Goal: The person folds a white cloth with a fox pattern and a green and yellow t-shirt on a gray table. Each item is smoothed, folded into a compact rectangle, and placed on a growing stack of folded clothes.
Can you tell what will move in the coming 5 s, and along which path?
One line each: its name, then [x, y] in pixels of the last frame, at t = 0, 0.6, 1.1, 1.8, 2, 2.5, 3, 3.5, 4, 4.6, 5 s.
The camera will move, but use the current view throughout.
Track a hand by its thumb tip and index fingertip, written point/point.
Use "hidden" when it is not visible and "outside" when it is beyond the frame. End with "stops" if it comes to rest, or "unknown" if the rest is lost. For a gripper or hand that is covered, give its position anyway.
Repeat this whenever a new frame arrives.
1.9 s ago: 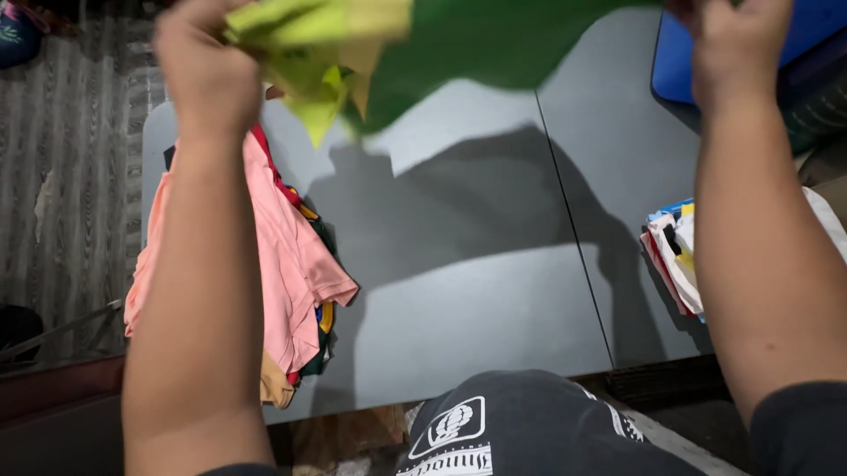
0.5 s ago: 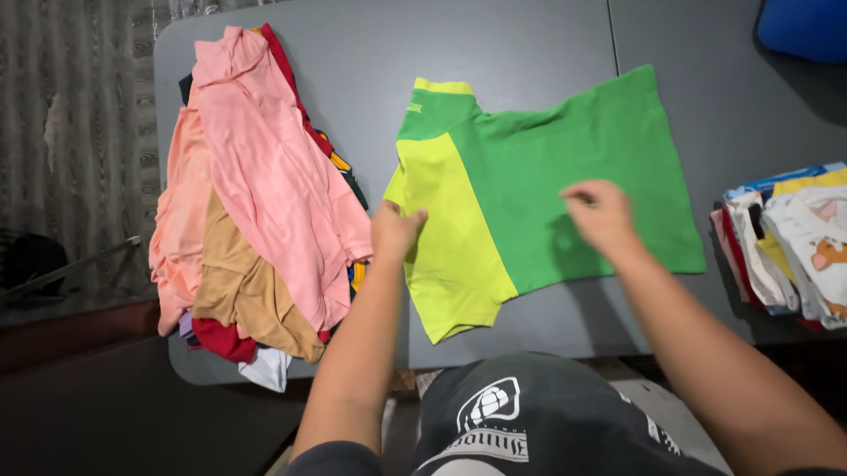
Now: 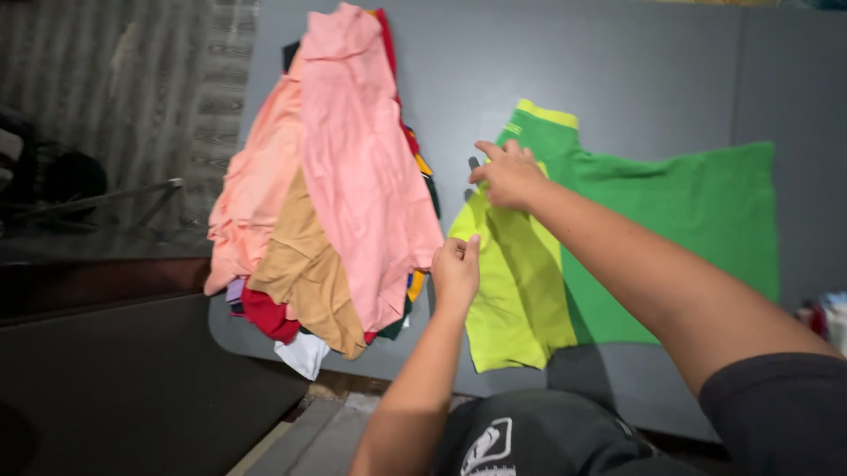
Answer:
green and yellow t-shirt: [615, 231] [607, 234] [608, 224] [611, 242] [608, 254] [615, 246] [618, 235] [617, 226] [609, 214] [605, 237] [610, 214]
left hand: [476, 242]/[464, 249] [461, 218]/[462, 212] [469, 213]/[461, 213] [491, 111]/[478, 145] [519, 136]/[498, 144] [527, 118]/[499, 116] [510, 137]/[492, 131] [487, 173]/[468, 162] [540, 306]/[542, 296] [519, 336]/[518, 330] [520, 228]/[517, 225]
right hand: [491, 194]/[470, 185] [522, 170]/[512, 169] [524, 159]/[515, 159] [632, 178]/[631, 172] [621, 227]/[622, 219] [636, 217]/[636, 212] [778, 165]/[813, 152] [791, 165]/[816, 162] [719, 341]/[723, 328] [751, 358]/[751, 350] [755, 267]/[759, 258]

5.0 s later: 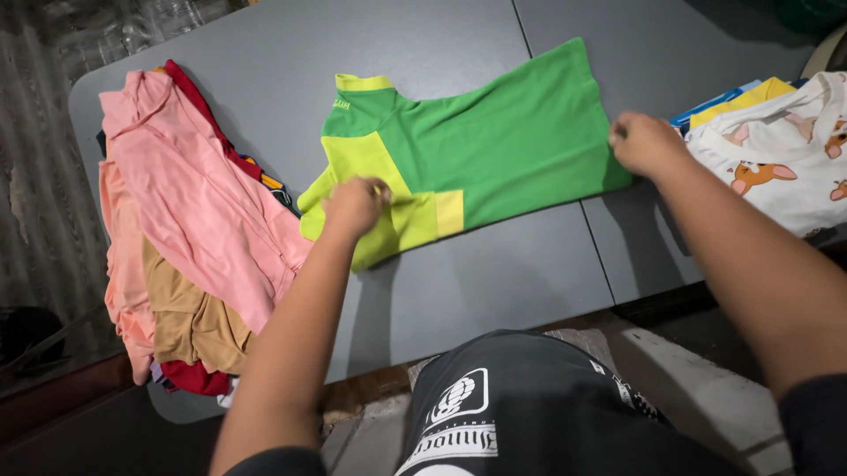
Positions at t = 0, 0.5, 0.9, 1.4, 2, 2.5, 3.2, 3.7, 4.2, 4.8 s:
green and yellow t-shirt: [463, 156] [462, 159] [481, 206] [480, 199] [497, 202] [510, 205] [486, 222] stops
left hand: [387, 206]/[387, 203] [366, 240]/[344, 240] [365, 281]/[352, 279] [385, 232]/[376, 230] [395, 135]/[375, 112] [383, 149]/[383, 142] [440, 239]/[428, 217] [376, 207]/[362, 214] [366, 212]/[358, 220] [358, 181]/[349, 198]
right hand: [612, 143]/[615, 133] [609, 173]/[631, 154] [638, 228]/[661, 197] [595, 207]/[595, 194] [601, 110]/[607, 80] [621, 127]/[630, 120] [619, 177]/[618, 173] [574, 200]/[569, 193] [454, 247]/[452, 240] [451, 255]/[445, 247]

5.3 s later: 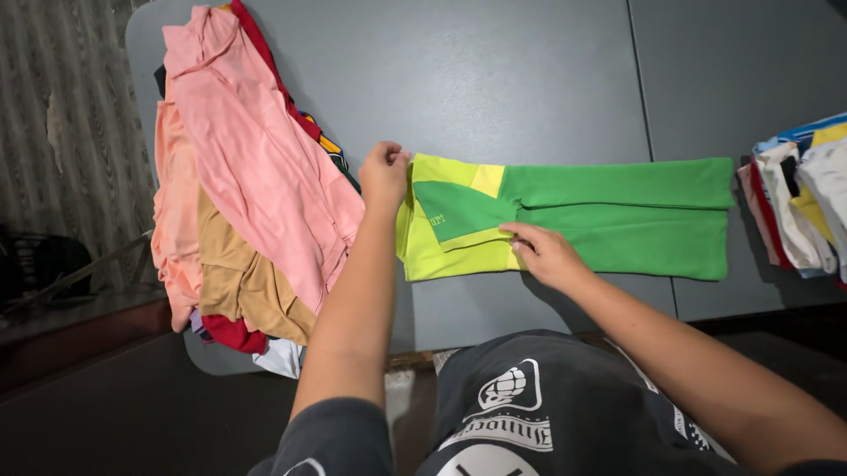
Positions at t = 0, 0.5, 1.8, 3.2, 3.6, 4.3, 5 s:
left hand: [405, 153]/[397, 152] [401, 206]/[400, 208] [429, 200]/[426, 199] [519, 204]/[507, 198] [551, 209]/[543, 200] [565, 218]/[563, 212] [611, 220]/[620, 201]
right hand: [513, 243]/[505, 230] [505, 246]/[500, 231] [516, 238]/[522, 216] [706, 218]/[748, 209] [714, 199]/[735, 207] [722, 211]/[742, 210] [676, 202]/[695, 181]

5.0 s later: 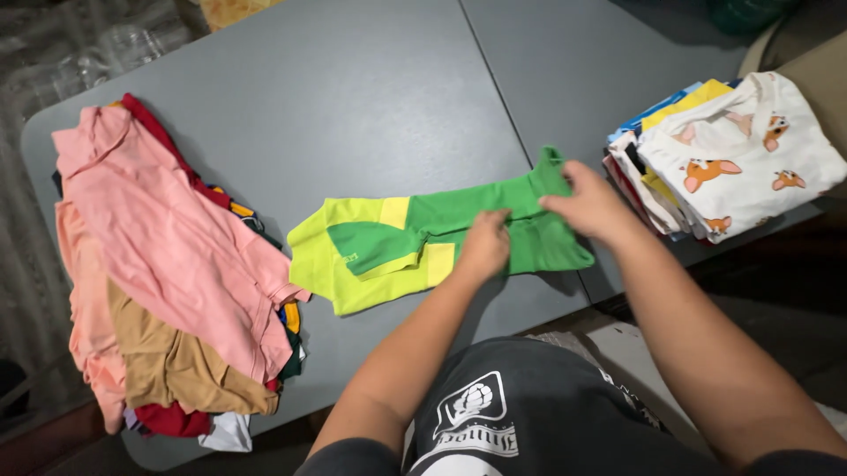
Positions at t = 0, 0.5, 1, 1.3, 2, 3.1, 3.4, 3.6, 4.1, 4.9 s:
green and yellow t-shirt: [443, 238] [396, 246] [400, 249] [413, 247] [389, 255] [389, 247] [389, 243] [391, 242] [428, 226] [426, 245]
left hand: [500, 227]/[504, 208] [426, 216]/[407, 218] [420, 248]/[410, 227] [433, 248]/[429, 226] [341, 231]/[360, 229] [386, 240]/[366, 213] [387, 246]/[363, 218] [410, 243]/[389, 227] [418, 239]/[403, 223] [438, 244]/[427, 220]
right hand: [541, 201]/[555, 179] [425, 240]/[426, 218] [481, 232]/[509, 219] [479, 233]/[485, 229] [361, 231]/[377, 233] [397, 247]/[397, 213] [415, 236]/[429, 197] [454, 215]/[455, 221] [506, 193]/[466, 195] [457, 227]/[460, 220]

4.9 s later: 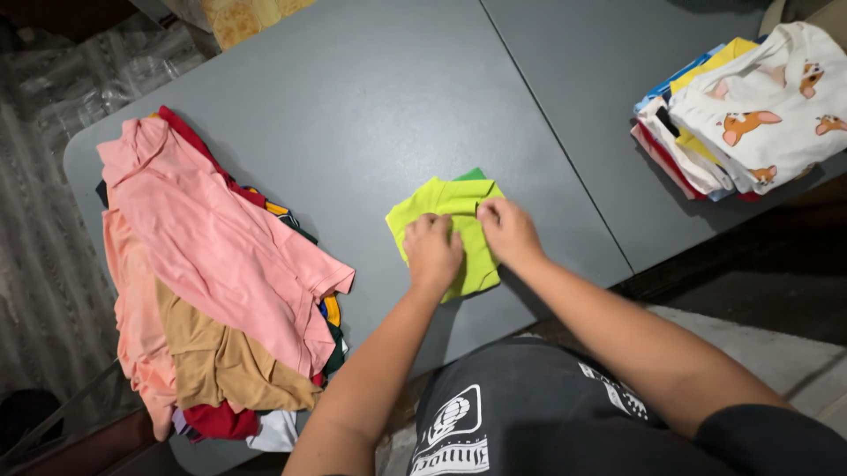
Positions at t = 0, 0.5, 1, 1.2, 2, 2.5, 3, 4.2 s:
green and yellow t-shirt: [450, 235] [452, 226] [455, 229] [458, 233] [468, 239] [471, 240] [504, 234] [815, 116]
left hand: [462, 234]/[449, 211] [472, 259]/[478, 250] [470, 251]/[474, 241] [471, 230]/[470, 223] [432, 207]/[439, 193] [440, 219]/[434, 212] [475, 212]/[450, 191] [798, 63]/[765, 55]
right hand: [480, 216]/[482, 209] [466, 213]/[476, 191] [477, 233]/[486, 214] [484, 213]/[490, 212] [483, 234]/[481, 219] [500, 268]/[509, 247] [555, 230]/[582, 209] outside

